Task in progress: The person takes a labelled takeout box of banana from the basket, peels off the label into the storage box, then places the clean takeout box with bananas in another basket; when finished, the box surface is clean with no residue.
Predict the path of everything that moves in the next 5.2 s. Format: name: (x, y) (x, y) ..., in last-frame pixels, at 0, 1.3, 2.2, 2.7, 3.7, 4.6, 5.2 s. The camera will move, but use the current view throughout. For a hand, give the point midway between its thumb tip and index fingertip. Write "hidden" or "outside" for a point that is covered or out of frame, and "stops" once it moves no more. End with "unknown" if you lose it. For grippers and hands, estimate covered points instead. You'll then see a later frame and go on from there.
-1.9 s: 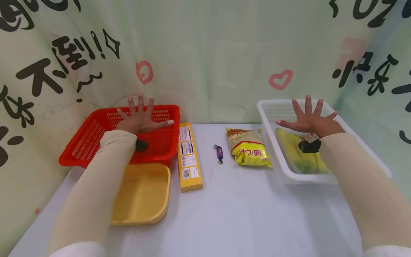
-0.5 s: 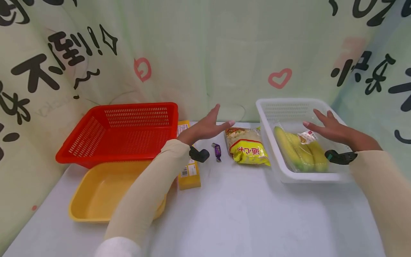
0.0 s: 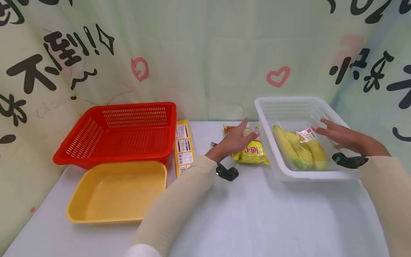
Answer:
clear plastic takeout box of bananas: (303, 147) (302, 145) (301, 129) (298, 122) (261, 130) (244, 151) (235, 166)
white banana sticker label: (306, 135) (303, 135) (305, 117) (302, 108) (267, 120) (245, 148) (239, 166)
left hand: (258, 125) (277, 138) (279, 138) (272, 134) (224, 94) (220, 127) (210, 147)
right hand: (318, 122) (320, 130) (321, 111) (318, 99) (282, 100) (256, 120) (244, 132)

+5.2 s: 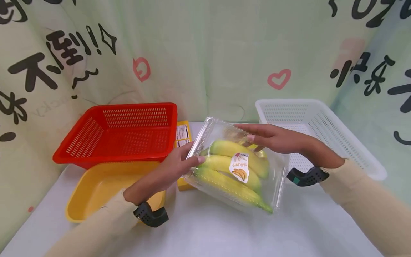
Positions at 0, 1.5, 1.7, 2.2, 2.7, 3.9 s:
clear plastic takeout box of bananas: (236, 167) (229, 198) (229, 200) (232, 210) stops
white banana sticker label: (240, 167) (231, 201) (232, 202) (233, 208) stops
left hand: (210, 148) (202, 191) (203, 192) (204, 203) stops
right hand: (245, 134) (229, 164) (229, 166) (227, 173) (231, 162) (233, 194)

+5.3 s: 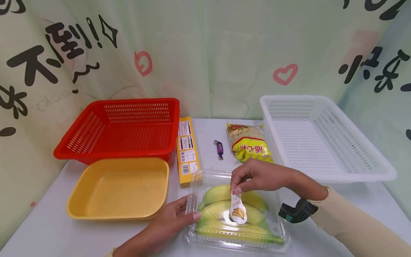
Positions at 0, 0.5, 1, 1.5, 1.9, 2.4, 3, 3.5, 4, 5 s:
white banana sticker label: (238, 208) (237, 197) (233, 194) (223, 191) (206, 185) (190, 183) (173, 175) (165, 176) (163, 178) (160, 186)
left hand: (204, 202) (204, 202) (199, 194) (184, 177) (161, 171) (131, 168) (104, 166) (96, 177) (98, 188) (98, 190)
right hand: (239, 192) (241, 189) (237, 185) (228, 181) (213, 177) (196, 174) (182, 168) (174, 167) stops

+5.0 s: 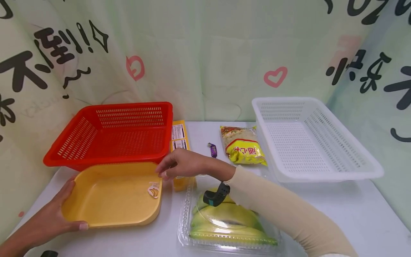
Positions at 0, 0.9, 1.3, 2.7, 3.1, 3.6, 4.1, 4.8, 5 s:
left hand: (91, 196) (90, 196) (86, 188) (150, 198) (161, 201) (178, 209) (192, 214) (197, 213) (195, 212)
right hand: (167, 174) (194, 165) (210, 161) (251, 169) (255, 171) (259, 175) (259, 178) (253, 177) (252, 177)

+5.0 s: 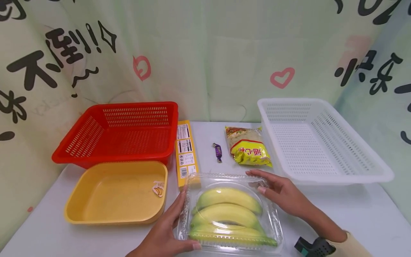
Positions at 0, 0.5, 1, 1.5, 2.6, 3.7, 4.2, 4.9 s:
clear plastic takeout box of bananas: (228, 213) (225, 207) (216, 196) (209, 182) (179, 151) (143, 133) (144, 130) (137, 127)
left hand: (199, 212) (194, 209) (184, 196) (175, 183) (147, 152) (112, 137) (117, 134) (111, 130)
right hand: (257, 178) (257, 173) (250, 162) (243, 150) (213, 122) (180, 102) (182, 99) (177, 103)

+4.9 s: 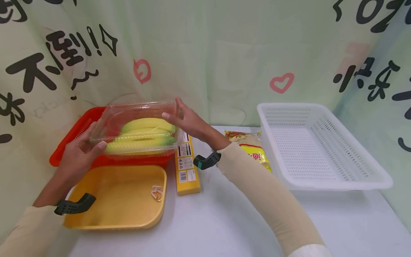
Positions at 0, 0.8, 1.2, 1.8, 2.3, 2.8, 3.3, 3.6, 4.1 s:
clear plastic takeout box of bananas: (137, 130) (131, 133) (129, 130) (132, 134) (133, 136) (132, 142) (134, 141) stops
left hand: (110, 133) (102, 134) (103, 132) (111, 135) (114, 139) (114, 145) (113, 142) (121, 139) unknown
right hand: (177, 107) (171, 119) (168, 120) (167, 131) (164, 133) (164, 136) (165, 136) (169, 134) unknown

